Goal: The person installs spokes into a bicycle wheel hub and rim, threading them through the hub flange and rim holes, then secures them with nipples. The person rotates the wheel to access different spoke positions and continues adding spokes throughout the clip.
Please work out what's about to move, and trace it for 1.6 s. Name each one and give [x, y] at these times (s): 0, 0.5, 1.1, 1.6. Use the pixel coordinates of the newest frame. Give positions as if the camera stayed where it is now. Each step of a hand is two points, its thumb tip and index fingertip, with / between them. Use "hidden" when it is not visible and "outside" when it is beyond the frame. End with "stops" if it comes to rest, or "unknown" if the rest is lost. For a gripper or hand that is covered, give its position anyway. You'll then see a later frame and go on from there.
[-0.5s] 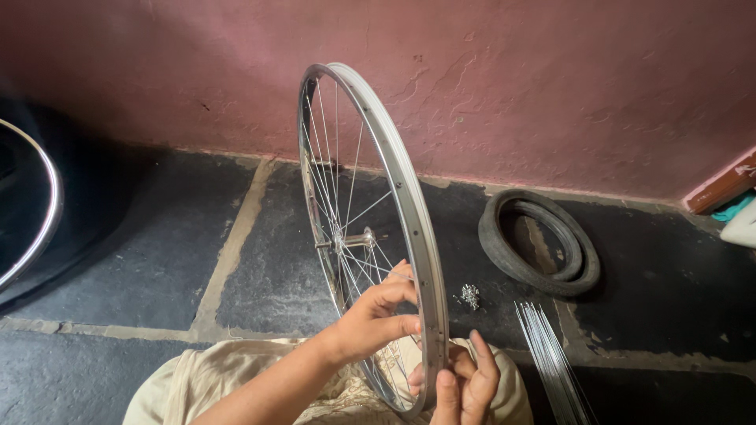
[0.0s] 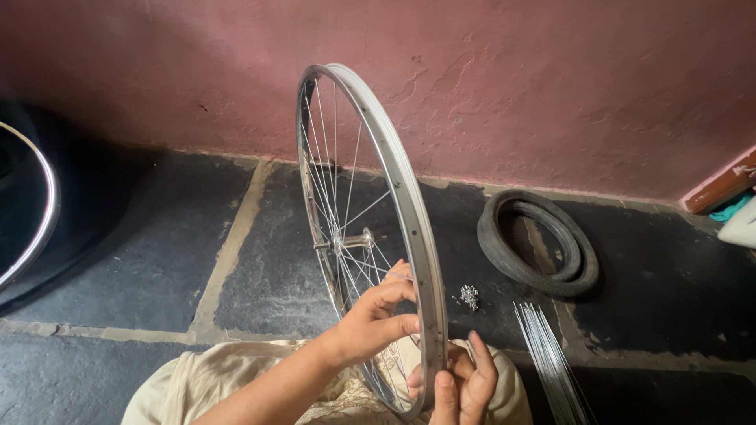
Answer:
left hand: [424, 325]/[430, 315] [424, 327]/[429, 315] [429, 332]/[439, 336] [421, 324]/[429, 315]
right hand: [447, 373]/[479, 336] [450, 374]/[479, 339] [443, 373]/[466, 332] [434, 329]/[438, 321]

